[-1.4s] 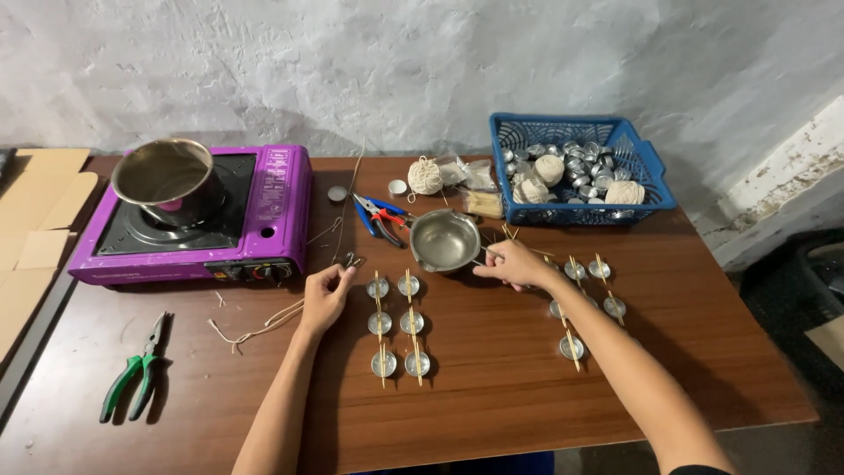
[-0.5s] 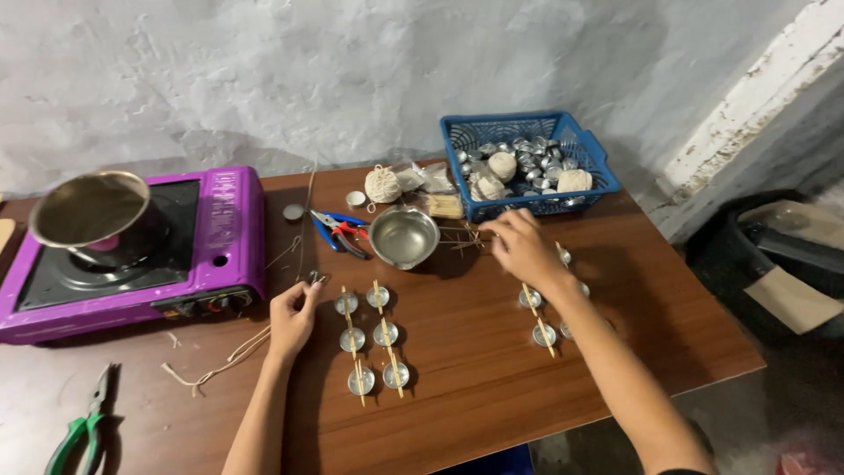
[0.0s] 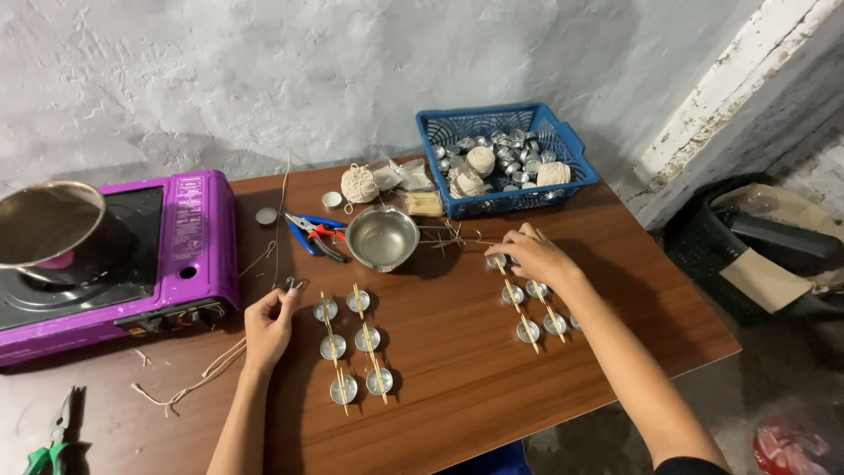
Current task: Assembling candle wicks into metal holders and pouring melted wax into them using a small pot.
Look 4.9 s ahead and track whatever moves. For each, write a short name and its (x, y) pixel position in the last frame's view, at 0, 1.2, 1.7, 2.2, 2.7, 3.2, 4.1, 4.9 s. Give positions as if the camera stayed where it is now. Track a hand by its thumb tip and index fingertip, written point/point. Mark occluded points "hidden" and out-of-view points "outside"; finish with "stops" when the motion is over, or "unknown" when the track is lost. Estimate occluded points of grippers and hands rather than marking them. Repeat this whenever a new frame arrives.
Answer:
metal tealight cup with wick stick: (497, 261) (435, 295) (395, 296) (391, 294) (386, 295) stops
right hand: (514, 273)/(493, 255) (445, 305)/(433, 299) (410, 302)/(391, 297) (407, 300)/(383, 296) (403, 294)/(376, 299) (405, 300)/(382, 294) (435, 256)/(440, 223) (423, 261)/(431, 267)

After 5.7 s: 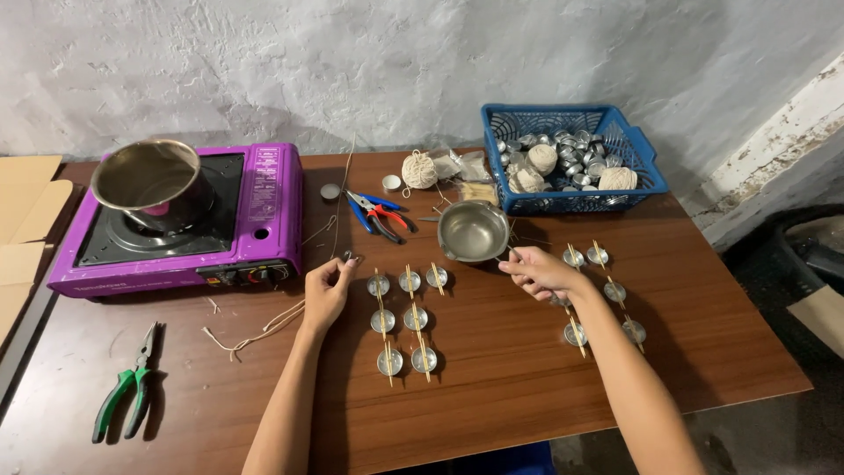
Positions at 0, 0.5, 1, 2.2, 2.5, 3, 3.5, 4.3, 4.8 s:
small steel pouring pot: (473, 232) (473, 233) (472, 233) (470, 235) (470, 236) (471, 232) (450, 224) (443, 221) (443, 221)
right hand: (502, 264)/(513, 269) (503, 267)/(513, 272) (503, 267)/(513, 273) (500, 269)/(511, 273) (501, 269)/(511, 274) (500, 263)/(511, 268) (484, 251)/(494, 246) (515, 242)/(503, 227) (591, 313)/(563, 291)

